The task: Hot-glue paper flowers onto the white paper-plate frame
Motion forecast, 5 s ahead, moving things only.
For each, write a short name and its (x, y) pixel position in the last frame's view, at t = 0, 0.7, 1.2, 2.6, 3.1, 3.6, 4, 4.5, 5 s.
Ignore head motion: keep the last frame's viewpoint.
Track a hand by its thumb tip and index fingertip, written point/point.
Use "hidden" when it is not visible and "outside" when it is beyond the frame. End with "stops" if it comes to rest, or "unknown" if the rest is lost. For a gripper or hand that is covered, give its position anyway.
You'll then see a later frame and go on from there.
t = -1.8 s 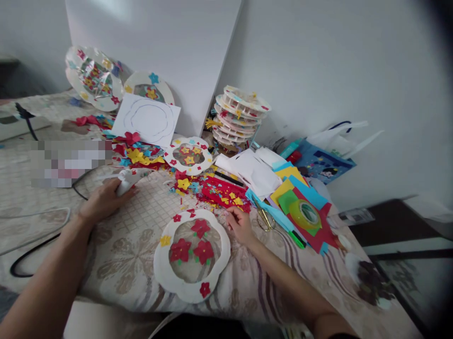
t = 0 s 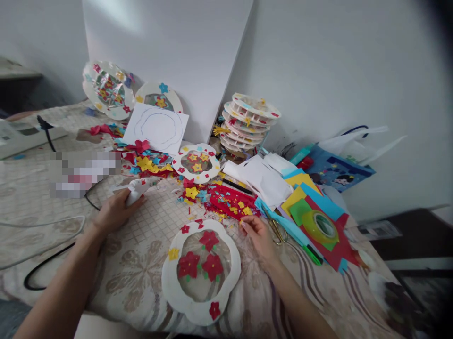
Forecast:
white hot glue gun: (136, 191) (135, 186) hidden (221, 235) (216, 233) (180, 214) (165, 209) (153, 206) (141, 204)
small yellow paper flower: (241, 221) (237, 229) (234, 237) (235, 239) (236, 237) hidden hidden hidden hidden
right hand: (243, 221)/(241, 219) (240, 231)/(236, 230) (239, 239)/(234, 239) (240, 243)/(235, 243) (240, 241)/(235, 241) (228, 235)/(222, 235) (227, 239)/(222, 238) (236, 239)/(227, 236) (237, 240)/(228, 236)

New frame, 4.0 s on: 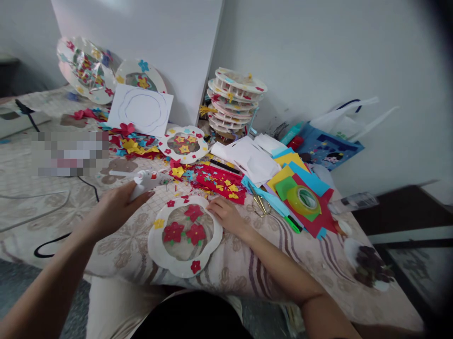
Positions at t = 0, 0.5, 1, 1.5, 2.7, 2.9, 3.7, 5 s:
white hot glue gun: (144, 182) (134, 181) (124, 180) (115, 179) (117, 180) (116, 180) (117, 166) (125, 168)
right hand: (210, 211)/(205, 211) (217, 211)/(209, 208) (218, 211)/(209, 208) (219, 211)/(208, 208) (217, 212)/(206, 209) (221, 207)/(213, 203) (221, 204)/(222, 212) (229, 183)/(224, 188)

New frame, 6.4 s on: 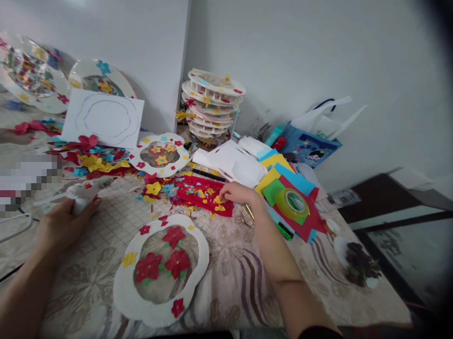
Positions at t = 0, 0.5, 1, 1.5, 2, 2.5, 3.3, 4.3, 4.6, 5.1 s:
white hot glue gun: (84, 193) (84, 193) (83, 193) (83, 193) (84, 193) (84, 194) (84, 193) (85, 194) (96, 205) (116, 224)
small red paper flower: hidden hidden hidden hidden hidden hidden hidden (205, 192) (202, 229) (208, 229)
right hand: (226, 196)/(220, 203) (227, 192)/(220, 197) (221, 190)/(216, 194) (224, 195)/(223, 201) (222, 190)/(219, 191) (222, 191)/(219, 192) (217, 192)/(214, 193) (208, 194)/(204, 192) (206, 226)/(200, 228) (213, 229)/(206, 229)

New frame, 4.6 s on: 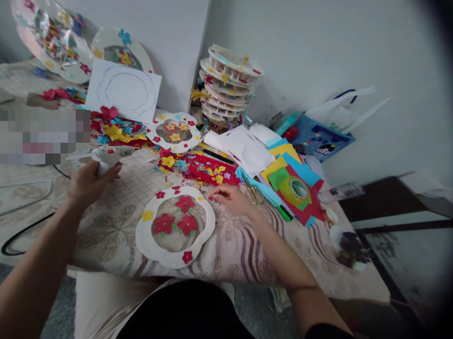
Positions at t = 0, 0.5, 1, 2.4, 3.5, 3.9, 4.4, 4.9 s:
white hot glue gun: (120, 165) (138, 182) (158, 202) (203, 208) (202, 208) (201, 207) (198, 206) (202, 207)
small red paper flower: (211, 199) (215, 200) (214, 204) (220, 202) stops
right hand: (214, 196)/(209, 197) (220, 201)/(214, 200) (221, 204)/(212, 204) (225, 203)/(219, 201) stops

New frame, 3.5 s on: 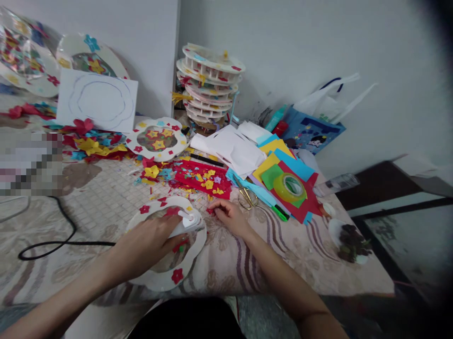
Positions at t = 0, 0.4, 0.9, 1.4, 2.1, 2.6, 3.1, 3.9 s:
white hot glue gun: (188, 221) (188, 221) (184, 220) (189, 220) (181, 214) (163, 207) (151, 204) (147, 202)
small red paper flower: (210, 211) (210, 210) (209, 212) (210, 212) (207, 220) (203, 225) stops
left hand: (184, 231)/(178, 231) (182, 234)/(176, 231) (180, 229)/(175, 230) (183, 232)/(176, 235) (174, 226)/(167, 231) (163, 220)/(151, 228) (155, 217)/(139, 225) (151, 218)/(134, 226)
right hand: (216, 211)/(209, 210) (215, 211)/(209, 210) (216, 213)/(208, 211) (217, 213)/(208, 212) (216, 221)/(206, 219) (212, 225)/(202, 226) (210, 224)/(202, 227) (210, 223)/(207, 225)

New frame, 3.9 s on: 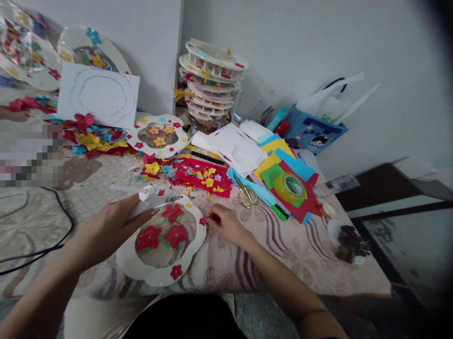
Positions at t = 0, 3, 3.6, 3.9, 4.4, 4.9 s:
white hot glue gun: (148, 198) (83, 177) stops
left hand: (151, 214)/(135, 222) (100, 186)/(90, 195) (101, 187)/(86, 197) (100, 187)/(87, 194) (102, 188)/(86, 196) (102, 188)/(89, 192)

